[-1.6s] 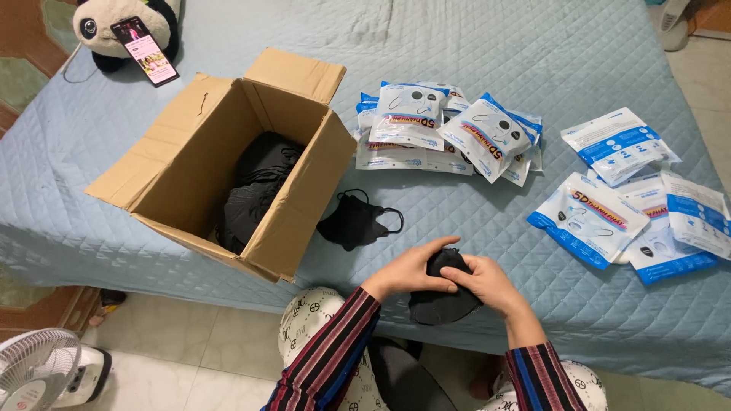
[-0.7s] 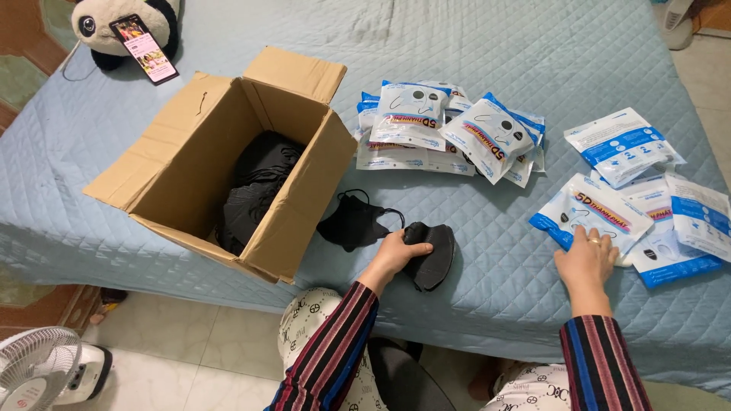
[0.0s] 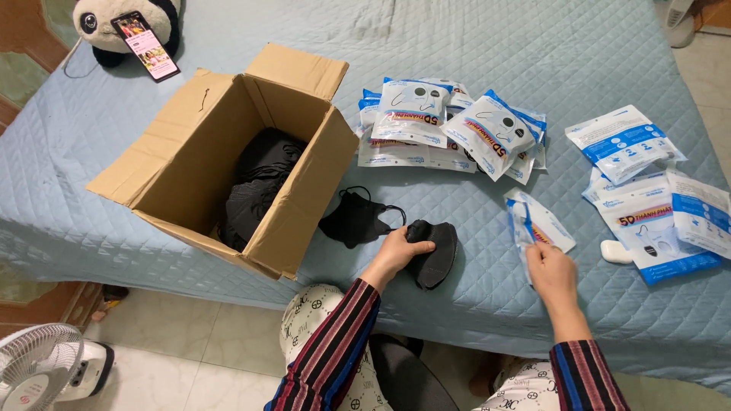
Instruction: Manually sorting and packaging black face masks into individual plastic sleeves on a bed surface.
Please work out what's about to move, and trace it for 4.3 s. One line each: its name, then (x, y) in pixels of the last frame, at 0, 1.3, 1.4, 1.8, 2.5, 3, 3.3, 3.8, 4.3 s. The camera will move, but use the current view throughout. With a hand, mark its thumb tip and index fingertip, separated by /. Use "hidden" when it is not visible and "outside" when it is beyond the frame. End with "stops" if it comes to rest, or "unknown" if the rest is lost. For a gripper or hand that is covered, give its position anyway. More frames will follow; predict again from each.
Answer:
small folded stack of black masks: (433, 252) (416, 248) (417, 248) (417, 250) (437, 253) (439, 260) (438, 260) (431, 257) (434, 264)
white and blue plastic mask sleeve: (537, 228) (489, 255) (489, 256) (503, 238) (495, 238) (490, 240) (493, 241) (480, 244) (482, 244)
left hand: (442, 247)/(426, 238) (421, 241)/(408, 232) (421, 241)/(407, 231) (420, 245)/(406, 226) (440, 246)/(432, 225) (441, 254)/(436, 237) (439, 256)/(432, 244) (436, 251)/(425, 236) (443, 250)/(441, 237)
right hand: (531, 246)/(528, 251) (456, 221)/(468, 213) (459, 215)/(471, 221) (477, 244)/(479, 212) (466, 252)/(463, 246) (468, 245)/(467, 250) (471, 248)/(473, 252) (449, 256)/(454, 258) (448, 252)/(451, 257)

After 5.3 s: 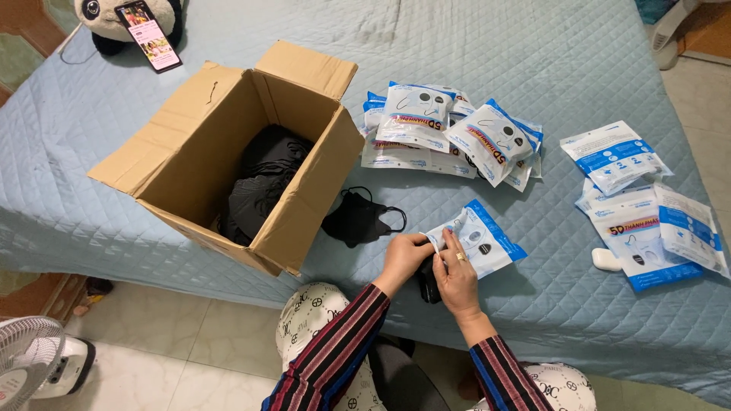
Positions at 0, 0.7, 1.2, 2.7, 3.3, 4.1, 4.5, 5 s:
small folded stack of black masks: (428, 277) (436, 248) hidden hidden hidden hidden hidden hidden
white and blue plastic mask sleeve: (475, 241) (473, 236) (445, 230) (479, 144) stops
left hand: (434, 248)/(433, 246) (439, 252)/(440, 243) (439, 246)/(438, 243) (416, 234)/(419, 224) (385, 276)/(398, 266) (241, 191)/(264, 171) (249, 215)/(267, 182) (257, 232)/(259, 207)
right hand: (435, 253)/(437, 259) (450, 249)/(452, 252) (425, 263)/(426, 260) (472, 173)/(466, 179) (399, 224)/(399, 205) stops

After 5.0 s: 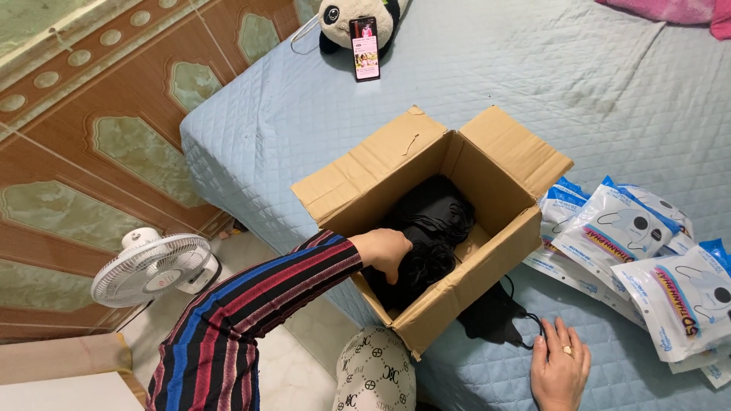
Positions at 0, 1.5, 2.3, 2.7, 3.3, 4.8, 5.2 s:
thick bundle of black masks: hidden (563, 368) (545, 360) (544, 356) (546, 358) outside outside
left hand: (391, 286)/(400, 257) (553, 371)/(529, 330) (401, 268)/(421, 244) (385, 268)/(413, 242) (381, 262)/(403, 242) (536, 361)/(507, 333) (484, 332)/(487, 300)
right hand: (540, 339)/(544, 321) (610, 398)/(593, 374) (572, 382)/(600, 367) (570, 380)/(596, 365) (573, 384)/(598, 367) outside outside

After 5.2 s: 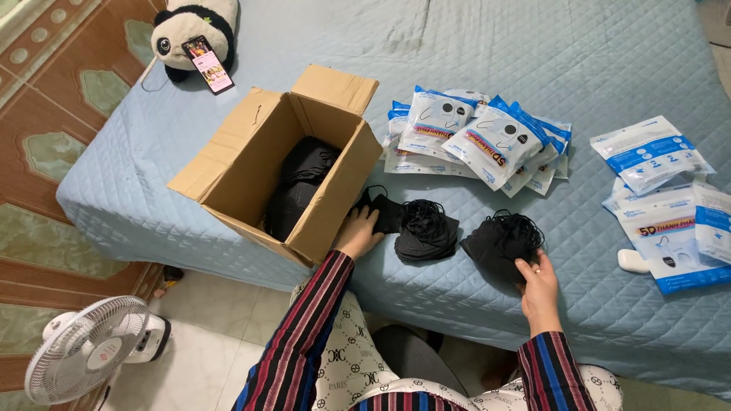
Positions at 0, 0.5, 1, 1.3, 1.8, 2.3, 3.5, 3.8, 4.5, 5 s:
single black face mask: (380, 212) (382, 193) (410, 217) (436, 203) (433, 224) hidden hidden hidden hidden hidden
thick bundle of black masks: (503, 247) (501, 248) (502, 247) (501, 245) (502, 243) (503, 248) (470, 240) (502, 249) (511, 248) (512, 248)
smaller bundle of black masks: (426, 232) (426, 232) (426, 232) (426, 232) (426, 232) (404, 215) (388, 207) stops
left hand: (382, 234)/(376, 211) (368, 214)/(368, 199) (411, 240)/(406, 230) (437, 208)/(438, 194) (504, 281)/(505, 270) (421, 239)/(426, 213) (451, 249)/(449, 229) (467, 247)/(476, 238) (469, 241)/(478, 239) (466, 245)/(471, 244)
right hand: (513, 257)/(536, 245) (513, 260)/(537, 249) (513, 261)/(538, 248) (514, 265)/(538, 247) (507, 266)/(536, 249) (514, 264)/(538, 246) (495, 256)/(499, 242) (505, 256)/(503, 247) (517, 256)/(512, 241) (521, 254)/(516, 241)

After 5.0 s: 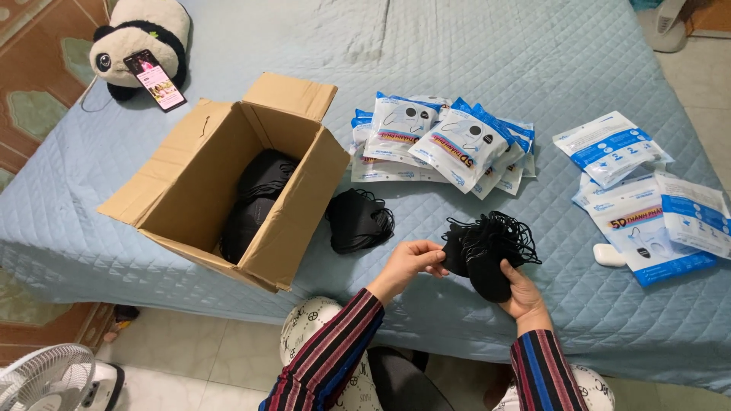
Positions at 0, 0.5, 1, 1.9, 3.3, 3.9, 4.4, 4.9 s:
thick bundle of black masks: (490, 253) (488, 254) (476, 257) (517, 248) (488, 251) (509, 237) (519, 235) (491, 244)
single black face mask: hidden hidden hidden (452, 230) (458, 271) stops
single black face mask: hidden hidden hidden hidden hidden (452, 235) (441, 253) (443, 262)
left hand: (442, 254)/(447, 253) (442, 250)/(450, 254) (433, 242)/(433, 228) (414, 232)/(415, 227) (455, 271)/(454, 242) (424, 242)/(418, 235) (416, 255)/(420, 247) (434, 248)/(432, 231)
right hand: (499, 259)/(493, 246) (497, 261)/(492, 246) (486, 264)/(480, 256) (535, 249)/(514, 247) (479, 268)/(484, 246) (520, 241)/(507, 239) (527, 251)/(523, 237) (500, 261)/(493, 245)

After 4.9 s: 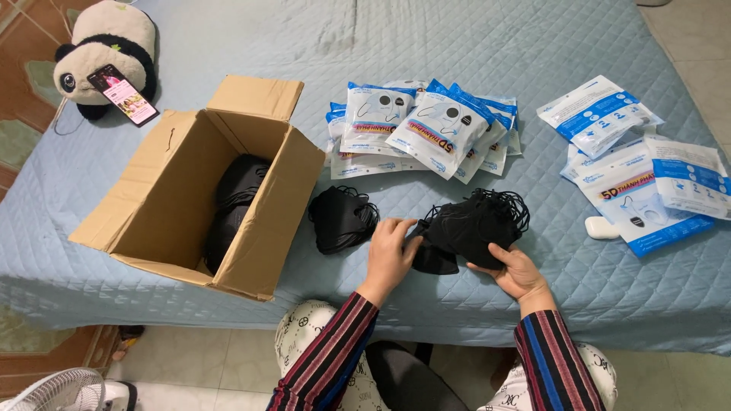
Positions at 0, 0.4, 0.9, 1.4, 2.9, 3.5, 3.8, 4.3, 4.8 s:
single black face mask: hidden hidden (448, 236) (434, 234) (392, 249) stops
single black face mask: hidden hidden hidden hidden hidden hidden (447, 232) (442, 229) (403, 199)
left hand: (419, 238)/(415, 221) (443, 255)/(437, 225) (444, 255)/(440, 245) (411, 235)/(412, 228) (421, 243)/(421, 226) (438, 249)/(433, 227) (437, 254)/(435, 248) (419, 245)/(424, 232) (377, 221)/(377, 209)
right hand: (490, 244)/(482, 228) (479, 253)/(472, 233) (474, 253)/(470, 232) (486, 246)/(480, 226) (498, 241)/(484, 230) (490, 244)/(477, 229) (489, 244)/(478, 226) (489, 243)/(480, 227) (516, 229)/(500, 218)

